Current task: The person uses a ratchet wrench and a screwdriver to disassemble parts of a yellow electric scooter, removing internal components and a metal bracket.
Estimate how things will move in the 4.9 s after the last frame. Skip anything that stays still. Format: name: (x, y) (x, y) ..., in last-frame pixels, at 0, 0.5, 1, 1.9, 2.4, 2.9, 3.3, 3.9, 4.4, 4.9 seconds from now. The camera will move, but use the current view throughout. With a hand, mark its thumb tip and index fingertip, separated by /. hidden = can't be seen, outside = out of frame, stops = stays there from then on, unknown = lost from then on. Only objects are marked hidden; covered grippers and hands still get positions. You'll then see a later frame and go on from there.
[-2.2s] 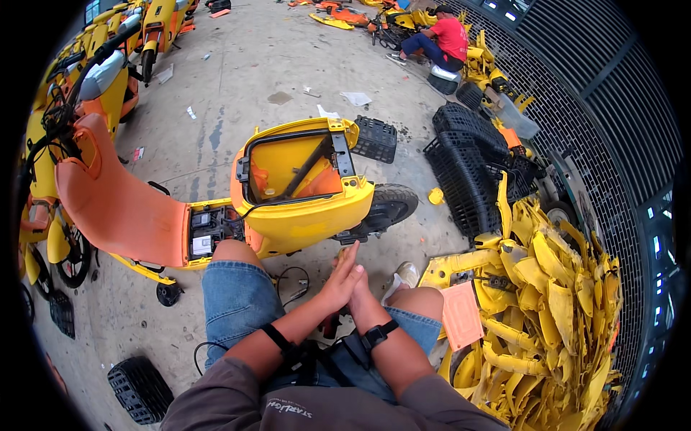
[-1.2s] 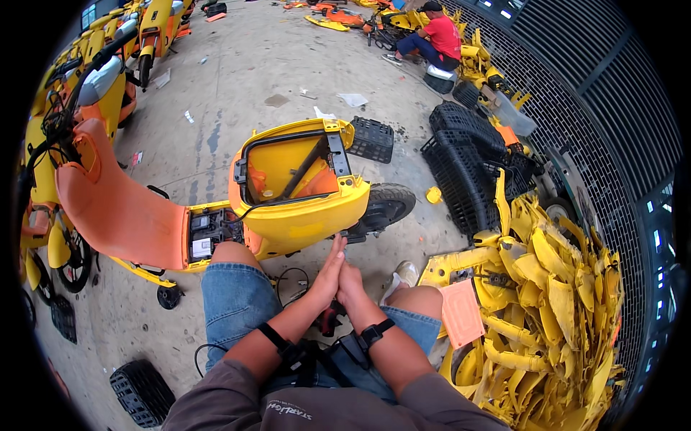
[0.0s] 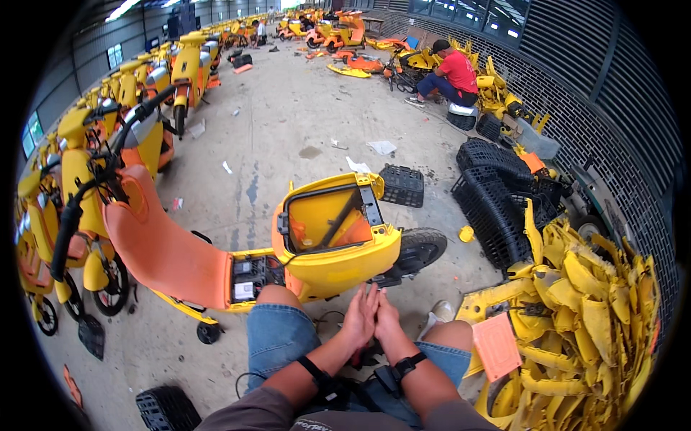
ratchet wrench with red and black handle: (365, 345) (356, 335) (392, 302) (380, 323) (376, 325) (373, 325) (369, 325) (377, 317) (368, 327) (379, 332)
left hand: (360, 289)/(365, 282) (340, 282)/(353, 272) (360, 276)/(383, 261) (372, 294)/(371, 282) (347, 282)/(366, 271) (365, 297)/(369, 283) (393, 316)/(383, 283) (409, 333)/(410, 302) (381, 292)/(376, 270) (378, 315)/(394, 299)
right hand: (384, 289)/(371, 289) (370, 292)/(360, 286) (403, 275)/(383, 275) (389, 277)/(388, 284) (386, 280)/(396, 287) (396, 280)/(385, 286) (404, 277)/(370, 277) (410, 280)/(372, 279) (392, 281)/(371, 278) (379, 294)/(377, 286)

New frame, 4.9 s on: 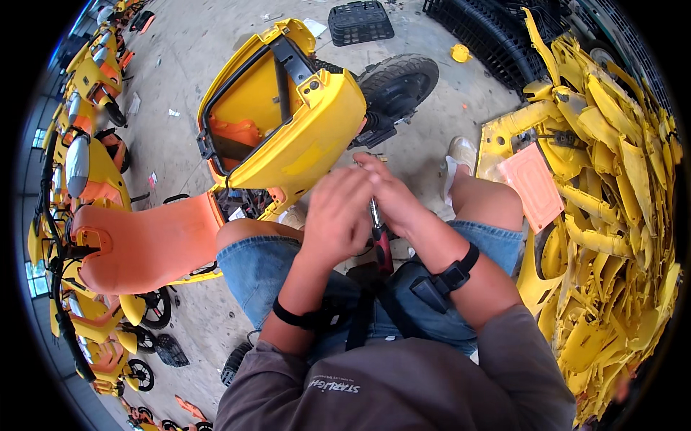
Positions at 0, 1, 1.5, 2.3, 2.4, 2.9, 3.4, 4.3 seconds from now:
ratchet wrench with red and black handle: (377, 221) (409, 204) (407, 186) (365, 205) (361, 201) (357, 221) (385, 225) (369, 173)
chrome deep socket: hidden hidden (407, 136) (385, 172) (381, 167) (377, 190) (394, 200) (394, 138)
left hand: (361, 206)/(372, 177) (331, 173)/(325, 174) (337, 187)/(344, 160) (319, 204)/(346, 176) (298, 195)/(327, 171) (247, 117)/(250, 125) (253, 121)/(261, 121) (247, 122)/(256, 123)
right hand: (356, 172)/(355, 157) (379, 162)/(401, 136) (416, 133)/(418, 142) (395, 173)/(387, 178) (390, 168)/(382, 173) (368, 209)/(372, 207) (394, 200)/(392, 207) (405, 149)/(387, 152)

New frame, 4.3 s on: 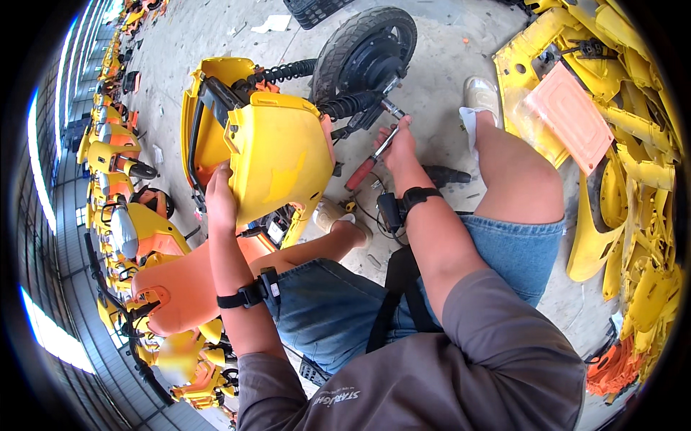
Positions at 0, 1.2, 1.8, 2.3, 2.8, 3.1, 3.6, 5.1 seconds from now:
ratchet wrench with red and black handle: (377, 154) (415, 166) (388, 172) (385, 197) (426, 209) (421, 209) (417, 202) (390, 209)
chrome deep socket: (392, 108) (370, 162) (361, 133) (349, 202) (345, 207) (346, 209) (346, 205) hidden
chrome deep socket: (379, 200) (379, 200) (379, 200) hidden hidden hidden hidden (378, 178)
left hand: (221, 168)/(235, 160) (350, 191)/(335, 156) (333, 214)/(326, 208) (348, 214)/(342, 208) (346, 216)/(338, 203) (346, 223)/(339, 209) (342, 221)/(336, 208) (337, 212)/(333, 198)
right hand: (408, 115)/(390, 125) (390, 141)/(389, 151) (366, 145)/(365, 154) (357, 192)/(364, 192) (405, 197)/(418, 202) (405, 199)/(417, 200) (400, 191)/(411, 190) (371, 188)/(380, 188)

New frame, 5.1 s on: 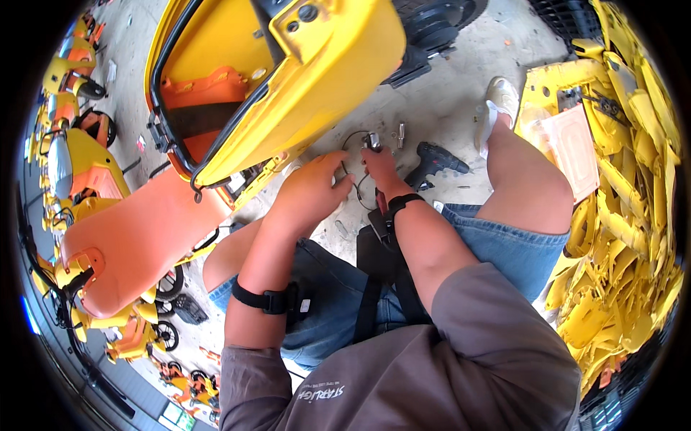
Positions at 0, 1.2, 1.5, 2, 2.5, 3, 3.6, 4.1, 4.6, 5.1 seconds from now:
ratchet wrench with red and black handle: (378, 178) (409, 114) (402, 112) (400, 110) (394, 112) (455, 66) (440, 192) (452, 166) (452, 157) (441, 153)
chrome deep socket: (373, 141) (424, 74) (421, 76) (420, 74) (419, 80) (496, 9) (405, 186) (342, 156) (390, 139) (389, 131)
left hand: (350, 179)/(342, 158) (173, 82)/(181, 70) (174, 82)/(187, 73) (174, 83)/(186, 73) (179, 83)/(193, 75) (235, 80)/(219, 63) (396, 186)/(396, 137) (357, 167)/(335, 131) (381, 162)/(366, 131) (379, 148)/(366, 125)
right hand: (364, 151)/(371, 152) (433, 77)/(422, 84) (429, 80)/(420, 86) (424, 81)/(419, 85) (413, 79)/(412, 83) (492, 19)/(482, 25) (421, 133)/(414, 145) (431, 130)/(425, 78) (417, 138)/(418, 100) (415, 133)/(429, 73)

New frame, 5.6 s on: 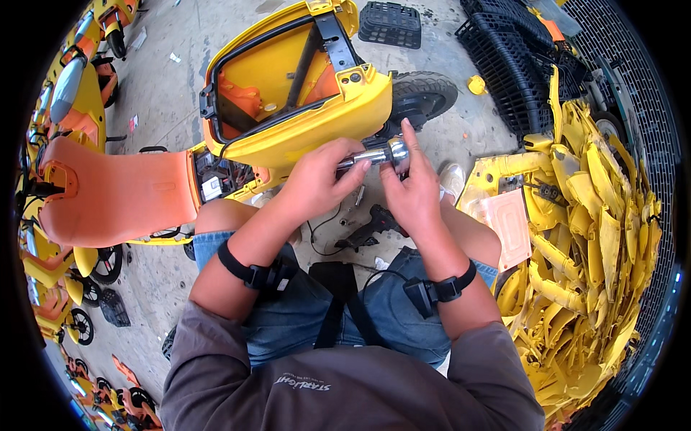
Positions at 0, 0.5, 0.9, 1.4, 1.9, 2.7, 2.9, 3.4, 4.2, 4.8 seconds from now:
ratchet wrench with red and black handle: (399, 181) (397, 179) (395, 177) (366, 176) (347, 208) (335, 187) (327, 197) (330, 209) (367, 227) (393, 246)
chrome deep socket: (373, 156) (370, 152) (371, 154) (353, 168) (335, 204) (320, 184) (311, 193) (317, 194) (324, 196) (363, 239)
left hand: (365, 166)/(359, 153) (367, 162)/(360, 148) (369, 163)/(362, 151) (360, 179)/(352, 170) (338, 220)/(332, 202) (331, 197)/(320, 196) (327, 210)/(314, 212) (320, 237)/(306, 242) (331, 205)/(318, 201) (360, 253)/(352, 246)
right hand: (386, 164)/(408, 121) (383, 160)/(403, 118) (380, 163)/(397, 124) (356, 173)/(367, 145) (339, 216)/(341, 183) (338, 196)/(328, 155) (332, 204)/(313, 163) (332, 220)/(327, 200) (400, 238)/(361, 227) (467, 171)/(459, 159)

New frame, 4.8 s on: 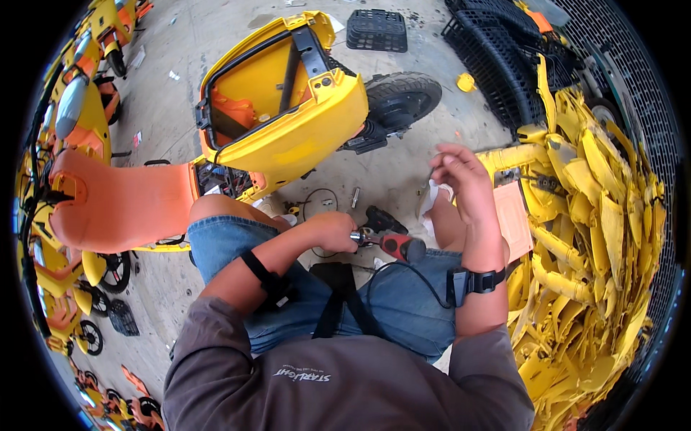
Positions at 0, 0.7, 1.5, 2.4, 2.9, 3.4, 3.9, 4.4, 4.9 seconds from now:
ratchet wrench with red and black handle: (383, 241) (385, 242) (383, 214) (392, 200) (389, 218) (395, 230) (396, 218) (398, 248) (382, 190)
chrome deep socket: (354, 236) hidden hidden hidden (348, 190) (353, 188) (360, 186) (365, 187) (370, 187)
left hand: (351, 249)/(344, 244) (348, 275)/(343, 268) (355, 270)/(346, 266) (359, 237)/(350, 232) (353, 203)/(348, 205) (368, 239)/(358, 238) (370, 202)/(365, 206) (343, 241)/(347, 232) (373, 202)/(367, 202)
right hand: (445, 161)/(437, 149) (473, 149)/(468, 142) (476, 160)/(471, 152) (464, 149)/(420, 146) (506, 154)/(476, 144) (506, 156)/(485, 148) (501, 158)/(486, 151) (483, 160)/(474, 155) (529, 179)/(520, 177)

